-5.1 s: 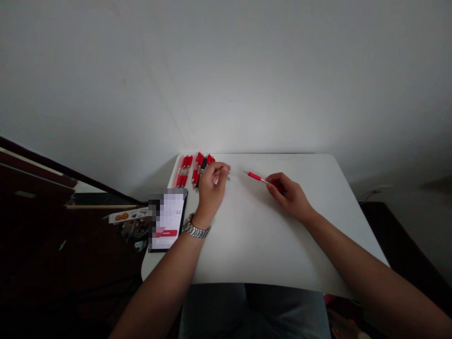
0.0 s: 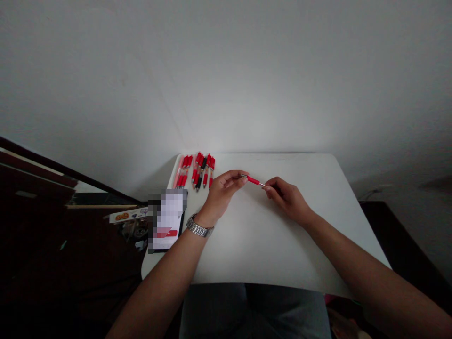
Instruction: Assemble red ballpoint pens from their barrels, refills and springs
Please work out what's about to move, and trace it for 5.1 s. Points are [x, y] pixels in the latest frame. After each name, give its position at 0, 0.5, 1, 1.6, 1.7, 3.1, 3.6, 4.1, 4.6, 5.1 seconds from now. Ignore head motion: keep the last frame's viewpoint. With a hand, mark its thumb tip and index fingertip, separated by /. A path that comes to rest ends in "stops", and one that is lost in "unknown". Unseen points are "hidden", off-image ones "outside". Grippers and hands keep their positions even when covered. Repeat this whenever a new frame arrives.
left hand: [247, 181]/[247, 175] [247, 181]/[249, 175] [247, 182]/[246, 178] [249, 183]/[249, 178] [249, 183]/[250, 177] [247, 181]/[250, 174] [247, 180]/[250, 173] [243, 176]/[245, 170] stops

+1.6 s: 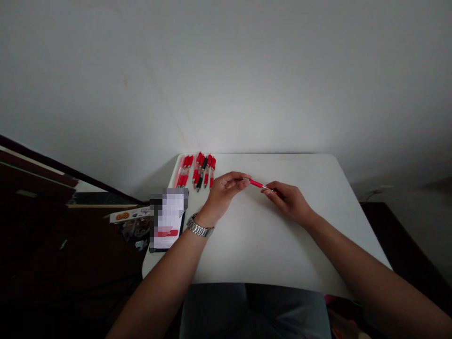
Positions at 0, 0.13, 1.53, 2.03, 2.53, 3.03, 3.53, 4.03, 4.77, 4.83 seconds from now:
red ballpoint pen: [266, 188] [266, 188] [267, 187] [266, 184] [263, 183] [261, 179] [261, 180] [262, 185] [266, 179] [267, 180]
small silver pen tip cone: [249, 180] [249, 179] [249, 177] [247, 176] [244, 174] [241, 172] [240, 173] [243, 174] [244, 179] [246, 182]
left hand: [250, 184]/[250, 178] [249, 183]/[250, 178] [248, 182]/[251, 174] [247, 180]/[250, 173] [243, 176]/[246, 171] [241, 175]/[243, 170] [241, 174]/[242, 172] [243, 176]/[245, 172] [247, 179]/[246, 179] [249, 181]/[248, 181]
right hand: [265, 192]/[263, 194] [266, 192]/[263, 195] [265, 192]/[265, 186] [267, 189]/[266, 186] [271, 185]/[266, 189] [268, 187]/[268, 183] [267, 188]/[267, 183] [270, 188]/[264, 193] [279, 177]/[277, 179] [281, 176]/[278, 180]

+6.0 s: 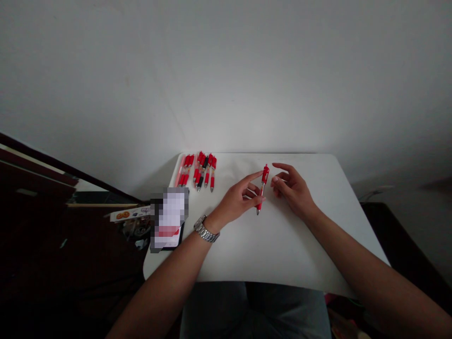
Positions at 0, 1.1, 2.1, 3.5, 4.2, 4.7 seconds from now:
red ballpoint pen: [262, 189] [264, 192] [264, 191] [264, 189] [266, 182] [270, 181]
small silver pen tip cone: [258, 213] [259, 214] [260, 213] [259, 212] [256, 204] [257, 201]
left hand: [266, 201]/[263, 173] [266, 202]/[265, 174] [265, 202]/[266, 176] [265, 201]/[266, 175] [263, 193]/[258, 173] [250, 182]/[250, 172]
right hand: [273, 179]/[273, 166] [266, 183]/[266, 169] [268, 182]/[268, 167] [267, 181]/[268, 165] [266, 185]/[265, 185] [270, 180]/[269, 186]

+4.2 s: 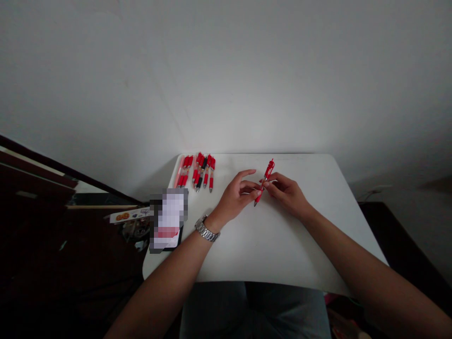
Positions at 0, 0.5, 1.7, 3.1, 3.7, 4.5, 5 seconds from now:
red ballpoint pen: [264, 183] [268, 181] [300, 176] stops
small silver pen tip cone: [255, 204] [256, 201] hidden [310, 196] stops
left hand: [262, 193]/[256, 173] [248, 182]/[248, 173] [245, 185]/[248, 182] [247, 186]/[249, 182] [247, 186]/[250, 182] [234, 178]/[234, 171] [221, 175]/[220, 167]
right hand: [264, 186]/[264, 186] [268, 181]/[268, 186] [298, 178]/[304, 181] [264, 187]/[272, 193] [264, 186]/[272, 192] [268, 184]/[271, 187] [270, 183]/[272, 186]

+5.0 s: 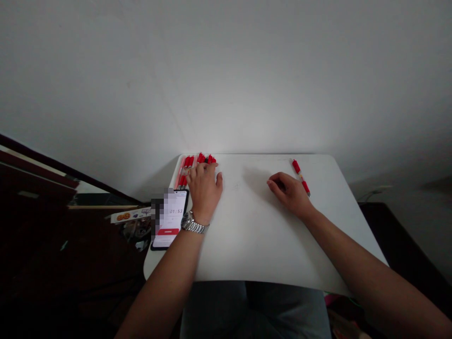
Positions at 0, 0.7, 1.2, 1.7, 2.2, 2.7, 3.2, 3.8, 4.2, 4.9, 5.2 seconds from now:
red ballpoint pen: [213, 170] [220, 174] [236, 178] [248, 186] [253, 185] [255, 184] [256, 186] [262, 183] [264, 187] stops
left hand: [220, 174]/[219, 166] [220, 176]/[222, 172] [238, 180]/[241, 178] [251, 189]/[255, 186] [249, 186]/[252, 181] [248, 183]/[249, 183] [251, 185]/[252, 185] [245, 176]/[248, 176] [250, 179]/[253, 178] [249, 178]/[257, 176] [248, 179]/[257, 177]
right hand: [269, 182]/[271, 186] [269, 183]/[270, 185] [268, 181]/[270, 183] [263, 187]/[261, 182] [263, 187]/[262, 186] [264, 187]/[263, 185] [262, 192]/[261, 186] [264, 189]/[263, 186] [261, 192]/[257, 188] [263, 189]/[253, 192] [262, 189]/[255, 194]

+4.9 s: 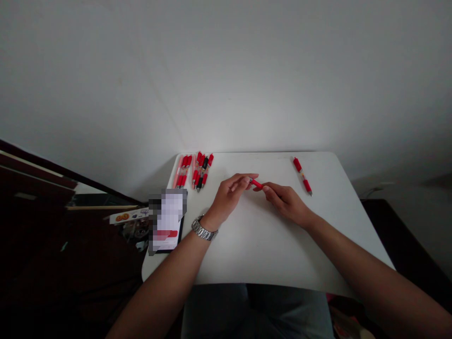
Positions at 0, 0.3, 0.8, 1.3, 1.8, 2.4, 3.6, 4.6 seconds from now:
right hand: [265, 189]/[255, 192] [264, 189]/[256, 194] [264, 189]/[258, 199] [263, 188]/[258, 200] [261, 191]/[259, 194] [261, 190]/[259, 190] [263, 190]/[257, 190] [263, 190]/[254, 190]

